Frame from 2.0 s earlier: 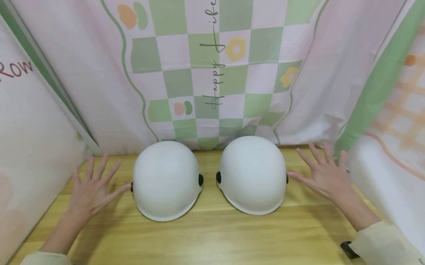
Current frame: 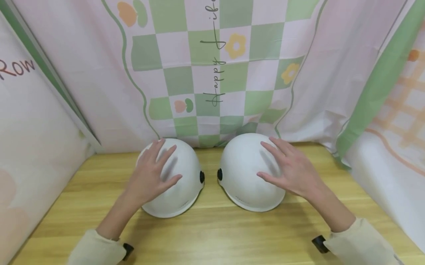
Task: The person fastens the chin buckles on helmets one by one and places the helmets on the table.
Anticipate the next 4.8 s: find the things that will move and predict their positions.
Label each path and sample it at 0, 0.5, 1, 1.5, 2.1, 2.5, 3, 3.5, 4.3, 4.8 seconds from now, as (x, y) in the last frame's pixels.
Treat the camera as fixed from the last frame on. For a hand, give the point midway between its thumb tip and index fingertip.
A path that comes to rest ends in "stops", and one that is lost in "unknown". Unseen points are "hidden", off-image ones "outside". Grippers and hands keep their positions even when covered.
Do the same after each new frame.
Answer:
left hand: (186, 161) (210, 164) (230, 168) (240, 162) (242, 162) (241, 162) (239, 161) (239, 161) (237, 155) (240, 151)
right hand: (268, 158) (259, 159) (271, 157) (279, 154) (284, 153) (284, 153) (285, 154) (285, 155) (294, 153) (296, 156)

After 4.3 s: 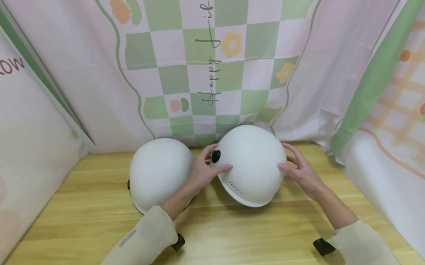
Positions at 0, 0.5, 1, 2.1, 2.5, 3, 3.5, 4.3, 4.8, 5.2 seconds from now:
white helmet with black lining and chin strap: (251, 166) (252, 165) (254, 165) (252, 168) (253, 170) (249, 169) (253, 166) (263, 166) (265, 169) (264, 174)
left hand: (233, 154) (236, 151) (240, 149) (247, 142) (254, 143) (254, 143) (234, 138) (230, 154) (234, 160) (234, 160)
right hand: (289, 152) (291, 155) (293, 158) (285, 157) (275, 157) (279, 159) (292, 155) (301, 149) stops

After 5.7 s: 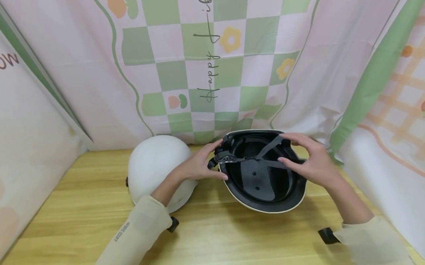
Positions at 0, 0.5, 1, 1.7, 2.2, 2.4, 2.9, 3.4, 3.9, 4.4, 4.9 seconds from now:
left hand: (233, 157) (234, 155) (233, 156) (234, 156) (234, 156) (234, 156) (234, 156) (234, 156) (231, 148) stops
right hand: (288, 149) (254, 156) (245, 159) (248, 157) (253, 152) (257, 147) (271, 140) (275, 147) (276, 150) stops

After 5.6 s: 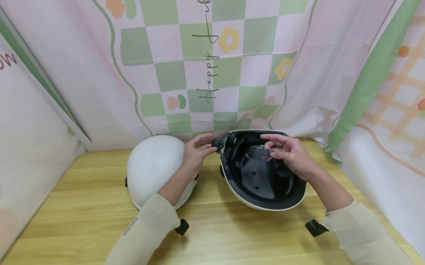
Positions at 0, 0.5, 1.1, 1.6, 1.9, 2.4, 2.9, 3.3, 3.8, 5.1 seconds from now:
left hand: (224, 142) (221, 139) (223, 137) (222, 142) (227, 145) (229, 147) (230, 148) (234, 150) (236, 151) (248, 157)
right hand: (273, 145) (273, 146) (277, 148) (279, 150) (272, 156) (274, 154) (268, 161) (270, 156) (271, 159) (263, 159)

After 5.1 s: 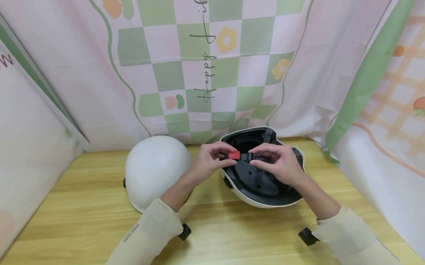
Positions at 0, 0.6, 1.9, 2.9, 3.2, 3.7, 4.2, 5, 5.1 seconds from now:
left hand: (245, 157) (242, 157) (245, 160) (238, 156) (238, 157) (235, 158) (235, 158) (233, 150) (234, 150)
right hand: (260, 158) (257, 155) (254, 158) (263, 156) (266, 154) (270, 156) (280, 151) (294, 148) (294, 149)

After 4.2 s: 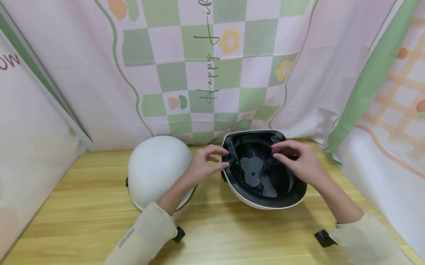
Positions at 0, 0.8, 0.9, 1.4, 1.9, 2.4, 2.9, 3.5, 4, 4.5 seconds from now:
white helmet with black lining and chin strap: (264, 170) (264, 171) (265, 171) (264, 172) (264, 171) (265, 171) (264, 168) (264, 165) (268, 162) (270, 161)
left hand: (237, 159) (235, 151) (236, 151) (236, 150) (235, 152) (233, 159) (233, 160) (232, 161) (236, 167) (240, 174)
right hand: (282, 152) (296, 150) (296, 150) (297, 150) (302, 153) (311, 160) (311, 157) (310, 152) (309, 147) (308, 143)

